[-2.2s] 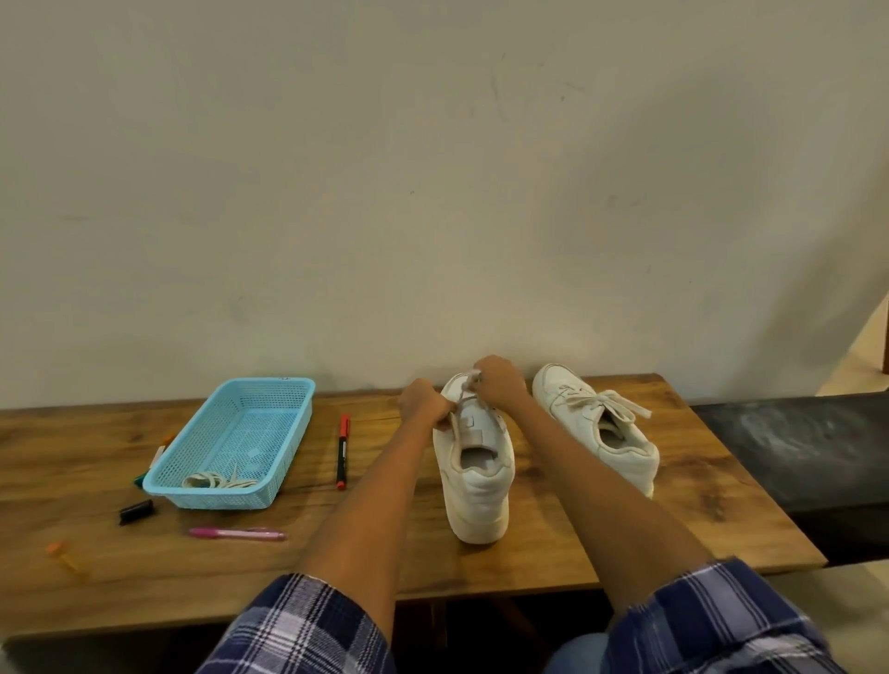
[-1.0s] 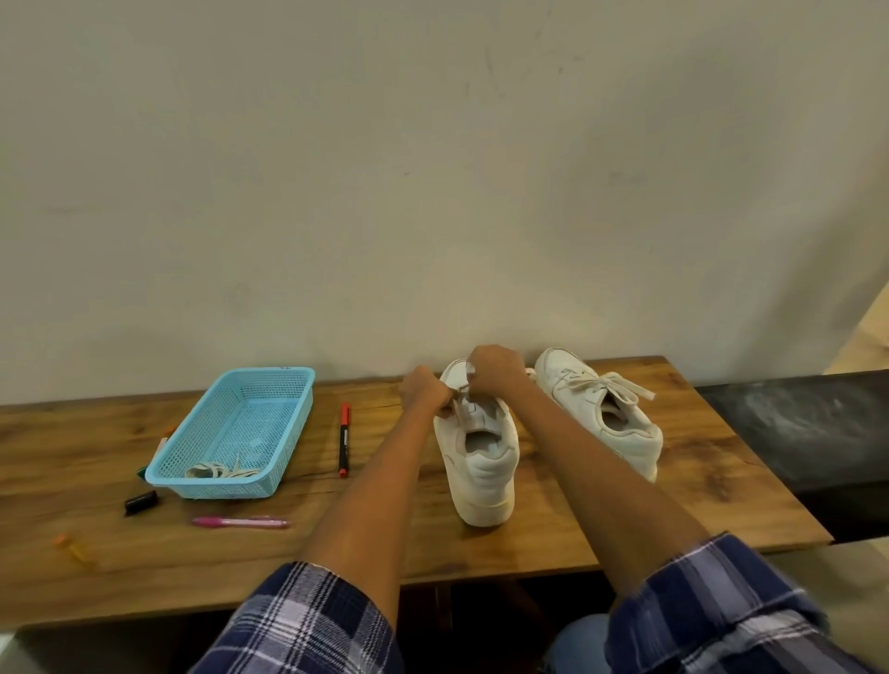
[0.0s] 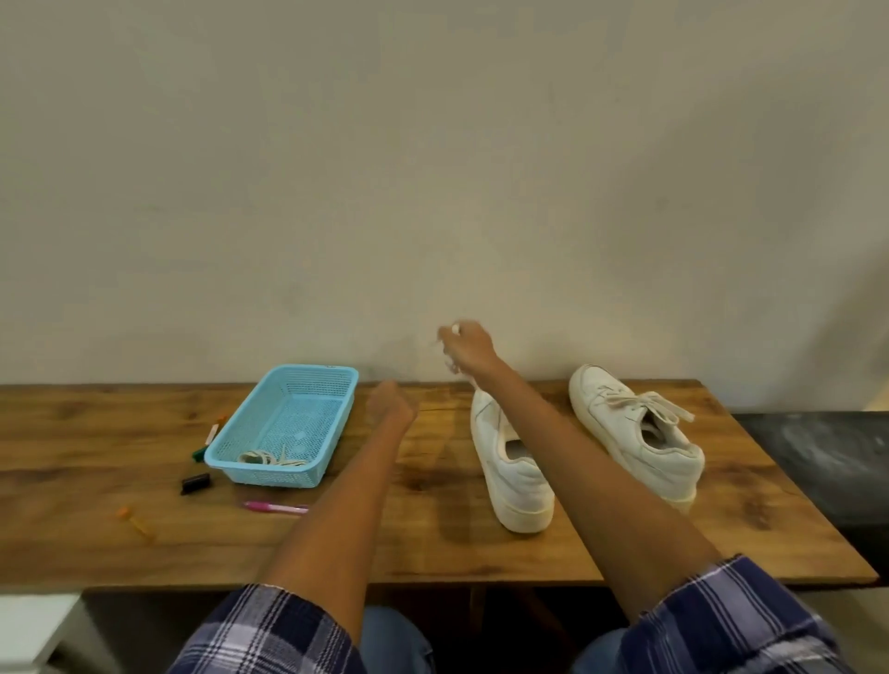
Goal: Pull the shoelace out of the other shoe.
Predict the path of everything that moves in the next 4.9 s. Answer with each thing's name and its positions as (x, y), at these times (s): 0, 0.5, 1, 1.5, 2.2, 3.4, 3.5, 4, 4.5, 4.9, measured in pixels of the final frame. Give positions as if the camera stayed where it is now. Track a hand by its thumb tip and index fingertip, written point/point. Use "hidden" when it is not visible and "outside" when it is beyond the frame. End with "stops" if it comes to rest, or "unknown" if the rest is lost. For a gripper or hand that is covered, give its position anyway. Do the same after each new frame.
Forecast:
white shoelace: (451, 353) (425, 402) (417, 402) stops
white shoelace: (645, 404) (645, 404) (645, 404) (623, 407) (652, 407) (659, 412) (661, 423) (669, 411) (635, 417) (624, 420)
white sneaker: (640, 434) (640, 434) (640, 434) (642, 453) (633, 466) stops
left hand: (408, 401)/(401, 406) (404, 409)/(403, 411) (468, 384)/(472, 391) (646, 428)/(623, 434) (645, 440)/(616, 429) (650, 439)/(617, 431) (648, 437)/(622, 430) (640, 425)/(621, 424) (635, 421)/(632, 425) (618, 411)/(618, 414)
right hand: (440, 332)/(443, 345) (428, 371)/(442, 375) (514, 334)/(505, 336) (627, 400)/(631, 410) (748, 335)/(735, 324) (665, 377)/(670, 357) (661, 382)/(663, 375) (679, 353)/(679, 358) (632, 437)/(640, 429) (636, 435)/(644, 432)

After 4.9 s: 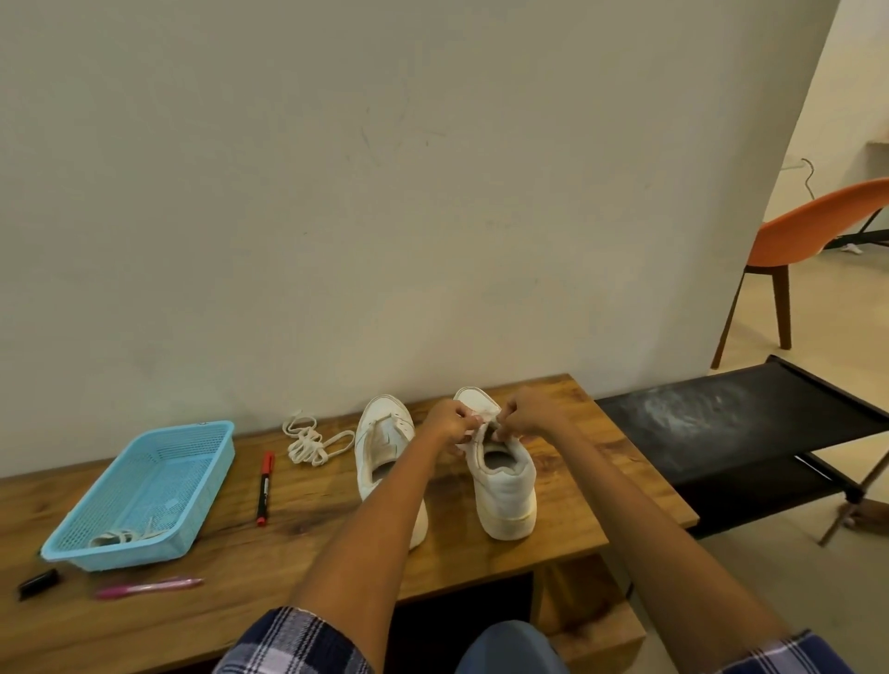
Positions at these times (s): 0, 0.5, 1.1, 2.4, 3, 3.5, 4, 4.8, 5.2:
white shoelace: (485, 424) (500, 417) (501, 382) (485, 439) (507, 425) (508, 424) (507, 422) stops
left hand: (478, 416)/(477, 420) (498, 421)/(494, 408) (477, 359)/(469, 346) (496, 407)/(489, 409) (494, 415)/(498, 418) (485, 414)/(485, 421) (505, 412)/(502, 425) (495, 405)/(504, 416) (514, 415)/(505, 418)
right hand: (495, 436)/(503, 432) (499, 413)/(505, 417) (528, 386)/(523, 393) (512, 427)/(526, 424) (519, 423)/(529, 441) (525, 424)/(530, 443) (524, 424)/(526, 446) (525, 425)/(521, 442) (527, 423)/(521, 438)

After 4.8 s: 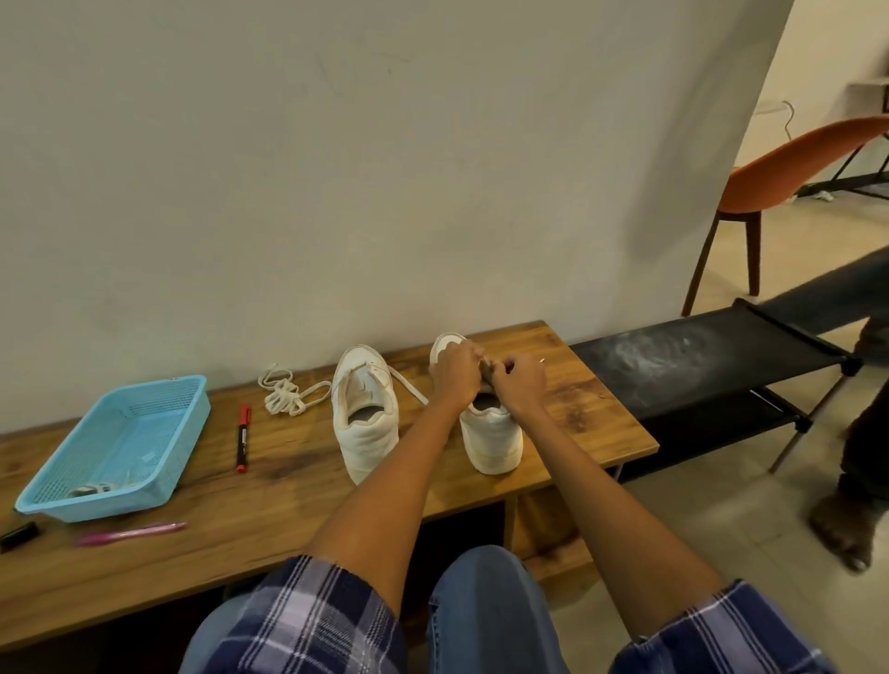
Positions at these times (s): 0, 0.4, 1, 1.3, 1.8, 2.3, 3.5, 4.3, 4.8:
white shoelace: (481, 363) (484, 360) (456, 360) (475, 369) (453, 374) (414, 391) (468, 365) stops
left hand: (468, 348)/(477, 358) (487, 357)/(479, 361) (399, 307)/(409, 305) (489, 371)/(467, 373) (440, 357)/(439, 367) (467, 357)/(462, 365) (466, 366)/(459, 374) (464, 376)/(455, 379) (464, 374)/(451, 377)
right hand: (498, 366)/(494, 382) (499, 364)/(494, 379) (500, 363)/(496, 362) (499, 360)/(496, 361) (498, 359)/(497, 361) (485, 365)/(474, 359) (471, 362)/(474, 354) (474, 353)/(477, 345) (474, 363)/(478, 360)

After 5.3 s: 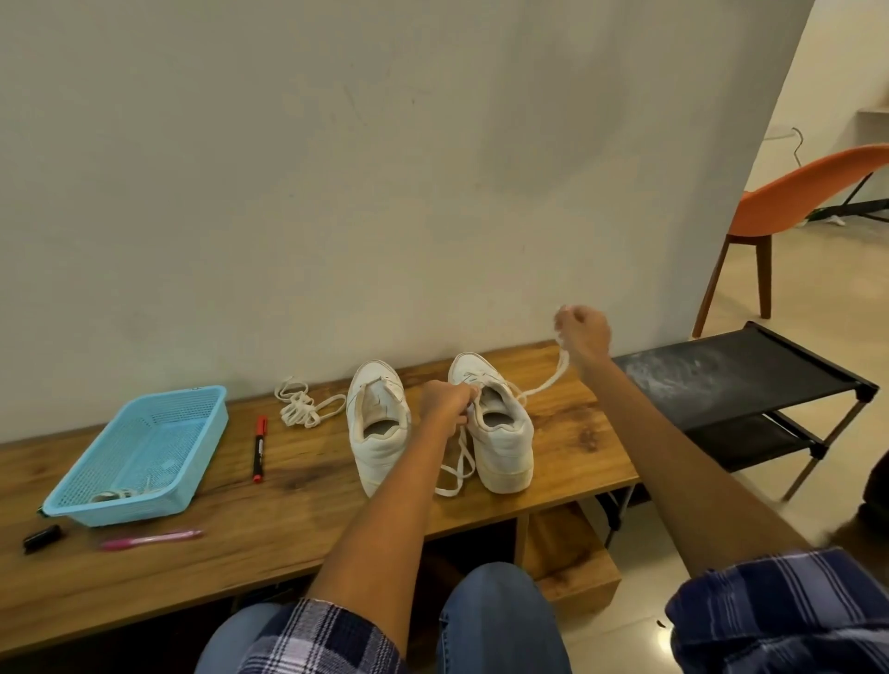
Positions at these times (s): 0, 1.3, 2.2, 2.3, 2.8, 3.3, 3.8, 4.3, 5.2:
white shoelace: (511, 391) (476, 377) (465, 426) (473, 396) (467, 422) (466, 426) (463, 438) (458, 401) (464, 408)
left hand: (477, 393)/(466, 396) (471, 361)/(465, 355) (492, 372)/(487, 381) (471, 355)/(480, 356) (499, 373)/(483, 385) (509, 376)/(492, 389) (503, 372)/(478, 374) (442, 385)/(436, 387) (470, 392)/(465, 394)
right hand: (564, 312)/(556, 329) (509, 376)/(508, 389) (509, 377)/(508, 391) (507, 377)/(506, 391) (508, 377)/(507, 389) (512, 379)/(509, 390) (509, 377)/(504, 389) (507, 376)/(506, 390) (482, 384)/(477, 370)

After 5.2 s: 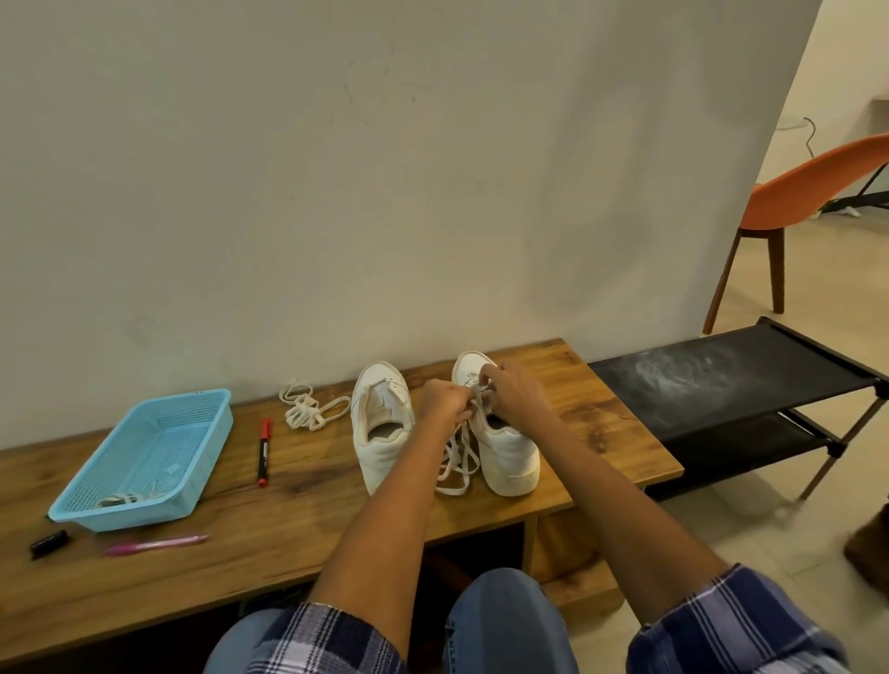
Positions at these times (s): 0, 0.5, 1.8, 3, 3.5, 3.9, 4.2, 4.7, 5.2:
white shoelace: (469, 410) (471, 403) (485, 378) (496, 372) (492, 368) (480, 379) (490, 371) stops
left hand: (475, 393)/(470, 395) (470, 392)/(476, 393) (471, 392)/(481, 397) (483, 374)/(488, 375) (474, 375)/(480, 379) (450, 377)/(449, 389) (489, 363)/(482, 367) (449, 337)/(465, 338) (487, 362)/(491, 367)
right hand: (487, 385)/(482, 371) (485, 373)/(489, 369) (532, 334)/(529, 337) (504, 369)/(509, 391) (507, 377)/(511, 397) stops

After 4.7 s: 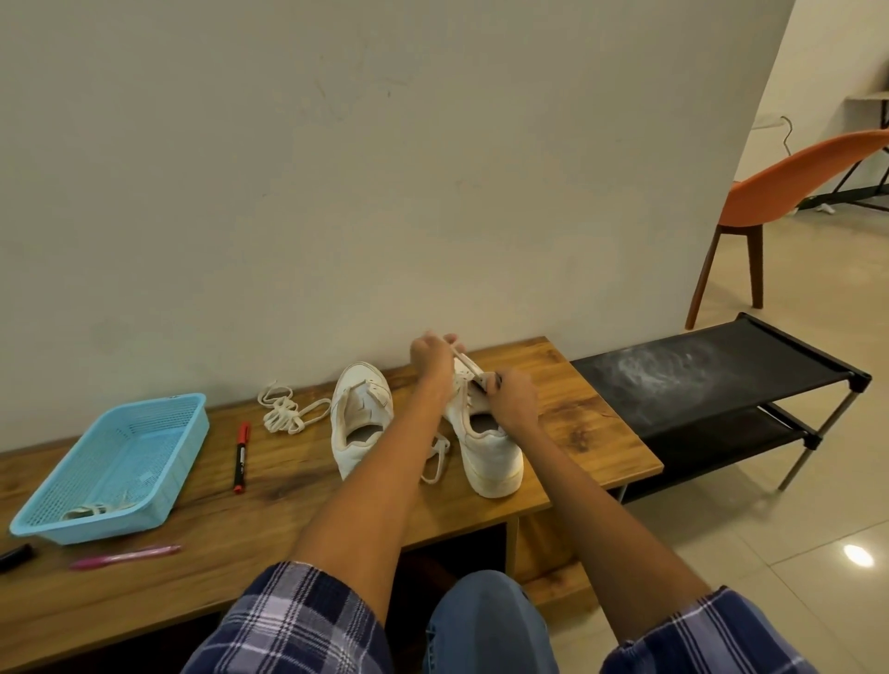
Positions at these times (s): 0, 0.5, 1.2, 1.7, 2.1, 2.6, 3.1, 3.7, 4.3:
white shoelace: (464, 366) (464, 369) (452, 378) (463, 372) (467, 368) (459, 366) (464, 370) (447, 446) (466, 377)
left hand: (428, 337)/(446, 339) (467, 362)/(471, 368) (430, 329)/(430, 338) (453, 332)/(466, 364) (483, 374)/(460, 374) (417, 327)/(435, 339) (466, 350)/(463, 364) (453, 372)/(448, 373) (446, 384)/(444, 394)
right hand: (493, 375)/(493, 396) (493, 374)/(495, 395) (491, 375)/(495, 395) (492, 374)/(493, 395) (491, 375)/(491, 395) (490, 374)/(492, 393) (491, 376)/(492, 397) (493, 373)/(489, 376) (484, 368)/(488, 367)

